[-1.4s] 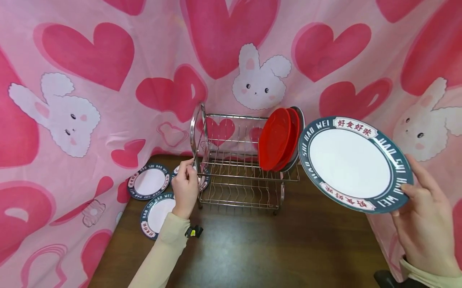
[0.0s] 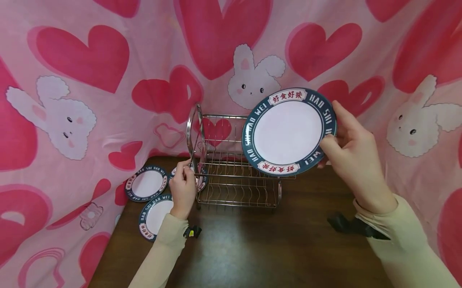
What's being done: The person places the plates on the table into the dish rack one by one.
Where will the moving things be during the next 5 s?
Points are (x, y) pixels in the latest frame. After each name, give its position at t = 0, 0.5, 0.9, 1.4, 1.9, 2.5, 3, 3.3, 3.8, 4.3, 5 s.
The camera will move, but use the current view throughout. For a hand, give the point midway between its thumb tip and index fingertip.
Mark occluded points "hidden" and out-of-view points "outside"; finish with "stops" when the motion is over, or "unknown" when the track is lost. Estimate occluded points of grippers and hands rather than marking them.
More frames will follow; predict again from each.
white plate with teal lettered rim: (289, 132) (276, 123) (270, 119) (263, 121) (258, 128) (255, 136) (255, 137) (256, 137) (259, 137) (260, 138) (264, 138)
right hand: (328, 115) (310, 103) (295, 100) (280, 102) (269, 107) (262, 116) (262, 117) (266, 114) (270, 116) (273, 117) (281, 126)

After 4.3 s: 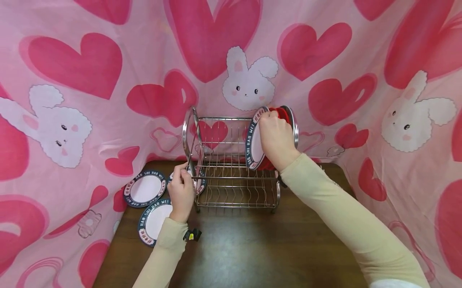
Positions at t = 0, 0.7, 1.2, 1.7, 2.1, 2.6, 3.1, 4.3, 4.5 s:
left hand: (185, 167) (185, 167) (185, 167) (186, 167) (185, 167) (186, 167) (185, 167) (171, 179) (169, 182)
right hand: (268, 118) (276, 127) (293, 145) (304, 158) (302, 166) (295, 170) stops

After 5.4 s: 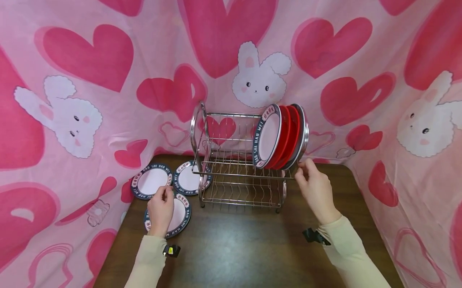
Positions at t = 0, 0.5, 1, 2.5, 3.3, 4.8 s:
white plate with teal lettered rim: (174, 215) (174, 215) (174, 215) (168, 216) (168, 215) (168, 207)
left hand: (168, 188) (160, 199) (152, 211) (141, 226) (141, 224) (141, 212)

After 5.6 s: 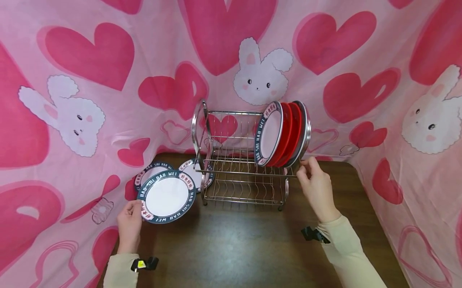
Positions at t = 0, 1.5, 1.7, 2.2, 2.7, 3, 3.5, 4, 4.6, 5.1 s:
white plate with teal lettered rim: (167, 197) (158, 182) (160, 182) (167, 181) (174, 182) (180, 182) (191, 182) (205, 181) (219, 177) (226, 176)
left hand: (138, 202) (125, 187) (126, 185) (133, 183) (140, 182) (145, 181) (157, 179) (171, 175) (186, 175) (192, 175)
right hand: (304, 169) (304, 169) (304, 169) (305, 167) (300, 168) (290, 171) (280, 174) (267, 176) (257, 172) (256, 172)

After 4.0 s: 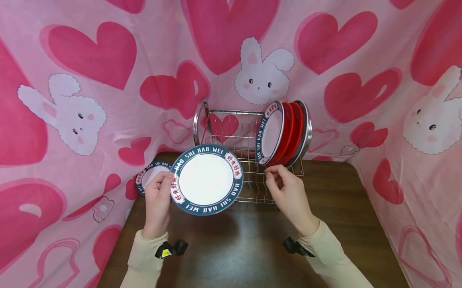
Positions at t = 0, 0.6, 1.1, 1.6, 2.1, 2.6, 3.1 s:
white plate with teal lettered rim: (206, 180) (220, 176) (227, 175) (232, 173) (243, 165) (254, 146) hidden
left hand: (173, 174) (187, 174) (194, 174) (200, 175) (193, 169) (197, 160) unknown
right hand: (268, 175) (258, 171) (257, 171) (263, 166) (273, 156) (281, 135) unknown

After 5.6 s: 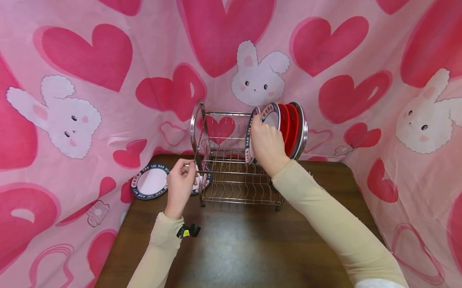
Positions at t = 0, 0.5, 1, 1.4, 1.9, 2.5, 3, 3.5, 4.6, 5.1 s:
left hand: (193, 163) (193, 163) (193, 164) (193, 164) (193, 164) (193, 163) (193, 164) (193, 164) (188, 167) (178, 178)
right hand: (259, 119) (265, 118) (267, 121) (265, 122) (260, 123) (270, 141) (288, 159) (300, 170) stops

